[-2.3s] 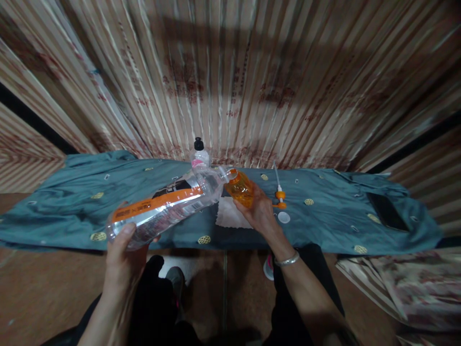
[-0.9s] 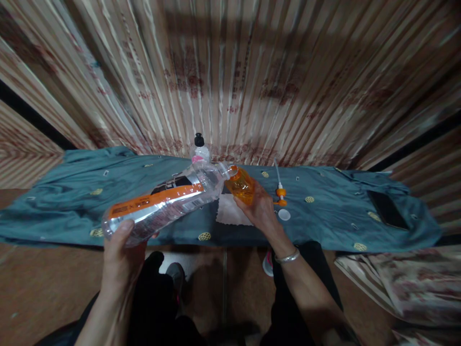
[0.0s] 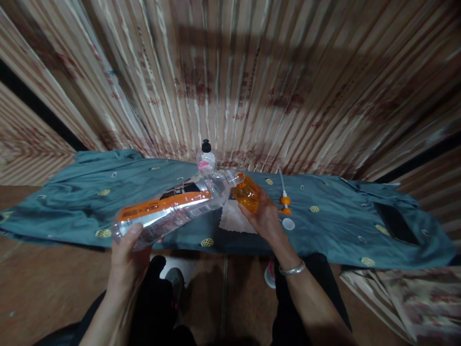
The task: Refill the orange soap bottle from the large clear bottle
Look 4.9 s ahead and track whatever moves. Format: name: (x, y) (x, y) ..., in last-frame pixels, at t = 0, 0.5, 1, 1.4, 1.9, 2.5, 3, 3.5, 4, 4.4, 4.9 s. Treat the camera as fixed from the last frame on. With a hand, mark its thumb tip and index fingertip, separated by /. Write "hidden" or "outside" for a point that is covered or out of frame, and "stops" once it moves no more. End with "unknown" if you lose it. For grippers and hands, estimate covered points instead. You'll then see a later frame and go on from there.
large clear bottle with orange label: (173, 209) (175, 210) (180, 211) stops
orange soap bottle: (246, 193) (249, 196) (251, 197) (253, 198) stops

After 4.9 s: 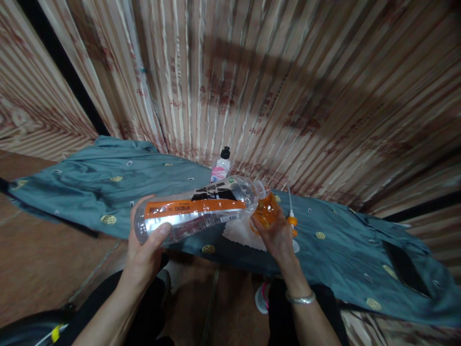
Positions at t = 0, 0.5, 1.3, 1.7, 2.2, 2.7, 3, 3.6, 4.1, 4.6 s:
large clear bottle with orange label: (197, 210) (197, 209) (200, 209) (209, 208) (218, 205) (216, 206) (211, 207) (209, 210) (208, 210) (214, 210)
left hand: (171, 218)/(152, 198) (170, 219)/(152, 199) (173, 218)/(161, 200) (181, 213)/(179, 202) (197, 209)/(188, 207) (195, 208)/(187, 206) (190, 209)/(185, 208) (185, 216)/(182, 210) (187, 222)/(179, 204) (192, 225)/(182, 202)

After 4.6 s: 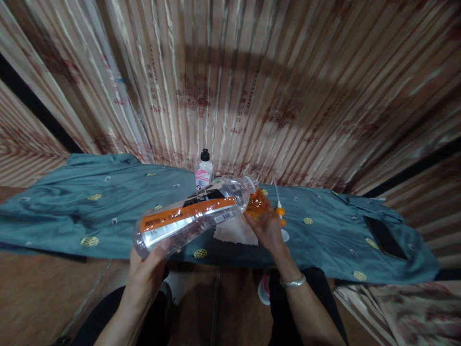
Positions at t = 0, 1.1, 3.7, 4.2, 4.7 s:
left hand: (171, 235)/(162, 213) (182, 241)/(159, 213) (188, 240)/(160, 210) unknown

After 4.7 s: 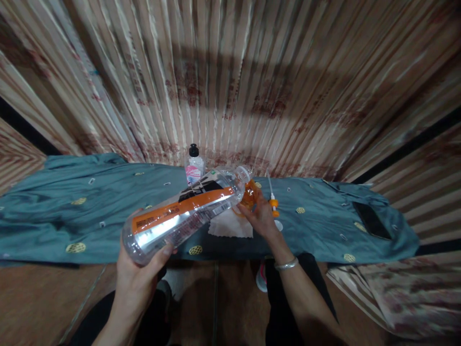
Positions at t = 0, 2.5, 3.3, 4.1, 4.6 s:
large clear bottle with orange label: (185, 213) hidden (191, 208) (197, 207) (191, 208)

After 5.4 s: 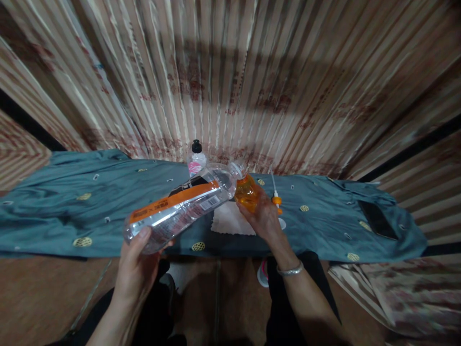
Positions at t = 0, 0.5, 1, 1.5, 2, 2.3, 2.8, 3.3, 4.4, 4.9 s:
large clear bottle with orange label: (181, 208) (181, 202) (195, 192) (196, 191) (193, 195) (193, 196) (192, 201) stops
left hand: (153, 224)/(154, 209) (154, 216)/(151, 205) (169, 201)/(161, 196) (173, 197)/(162, 189) (168, 212)/(156, 192) (176, 224)/(154, 194) (182, 228)/(155, 195) (181, 228)/(153, 195) (182, 227)/(151, 192) (178, 230)/(152, 195)

